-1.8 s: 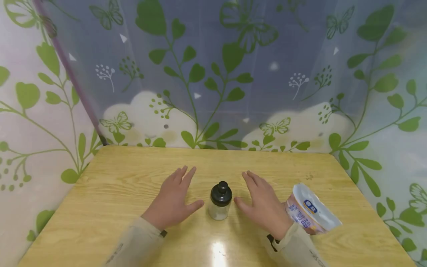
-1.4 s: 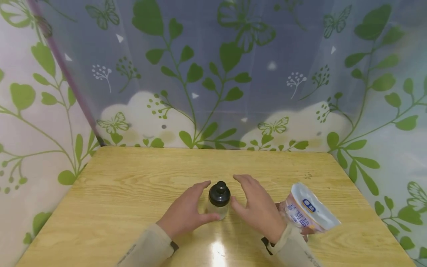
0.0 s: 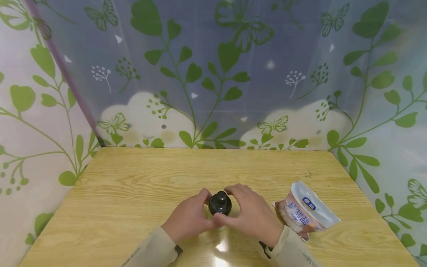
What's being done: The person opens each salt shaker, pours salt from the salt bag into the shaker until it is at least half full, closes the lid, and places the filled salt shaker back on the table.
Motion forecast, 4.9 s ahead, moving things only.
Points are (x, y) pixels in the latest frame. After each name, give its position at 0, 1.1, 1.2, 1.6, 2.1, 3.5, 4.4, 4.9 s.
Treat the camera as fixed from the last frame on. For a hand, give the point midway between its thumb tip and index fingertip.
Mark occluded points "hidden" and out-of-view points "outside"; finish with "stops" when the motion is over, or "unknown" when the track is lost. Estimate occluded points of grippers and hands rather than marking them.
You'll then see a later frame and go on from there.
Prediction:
black salt shaker lid: (220, 204) (223, 211) stops
clear glass salt shaker jar: (220, 220) (221, 225) (221, 226) stops
left hand: (219, 208) (223, 216) stops
right hand: (218, 198) (218, 209) (218, 210) (217, 209) (222, 200) (220, 201) (221, 202) (219, 206)

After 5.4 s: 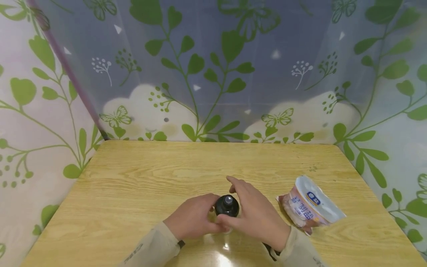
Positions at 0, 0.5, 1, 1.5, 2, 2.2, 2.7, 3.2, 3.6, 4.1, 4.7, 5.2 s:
black salt shaker lid: (227, 207) (225, 207) (224, 206) (223, 207) (225, 203) (225, 201) (278, 230) (386, 218) (361, 233) (345, 235) stops
right hand: (222, 192) (223, 192) (220, 199) (222, 197) (225, 195) (224, 195) (271, 221) (363, 207) (345, 223) (331, 227) (328, 224) (326, 214)

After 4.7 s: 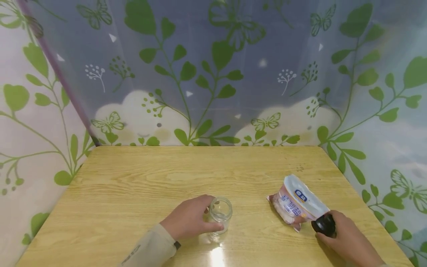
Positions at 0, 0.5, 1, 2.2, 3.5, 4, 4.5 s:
clear glass salt shaker jar: (220, 218) (221, 218) (220, 219) (221, 218) (218, 209) (222, 212) (222, 212)
white and pink salt bag: (296, 202) (296, 202) (294, 204) (276, 203) (253, 186) (249, 188) (240, 204)
left hand: (221, 212) (222, 212) (222, 212) (222, 212) (220, 207) (211, 192) (215, 193)
right hand: (315, 219) (312, 210) (299, 202) (284, 187) (264, 162) (258, 165) (246, 180)

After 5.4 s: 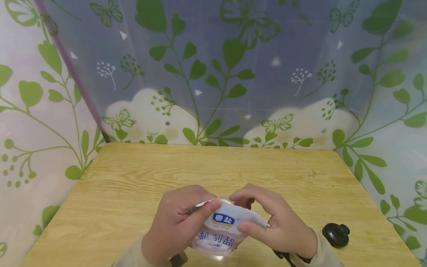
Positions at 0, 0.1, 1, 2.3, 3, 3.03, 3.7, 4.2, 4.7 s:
white and pink salt bag: (223, 227) (225, 223) (260, 183) (255, 200) (255, 202) (255, 202) (256, 202) (258, 202) (256, 199)
left hand: (220, 202) (223, 197) (250, 166) (233, 191) (232, 191) (232, 190) (232, 190) (233, 192) (229, 190)
right hand: (231, 206) (228, 217) (252, 185) (258, 197) (260, 192) (260, 191) (261, 190) (262, 192) (261, 189)

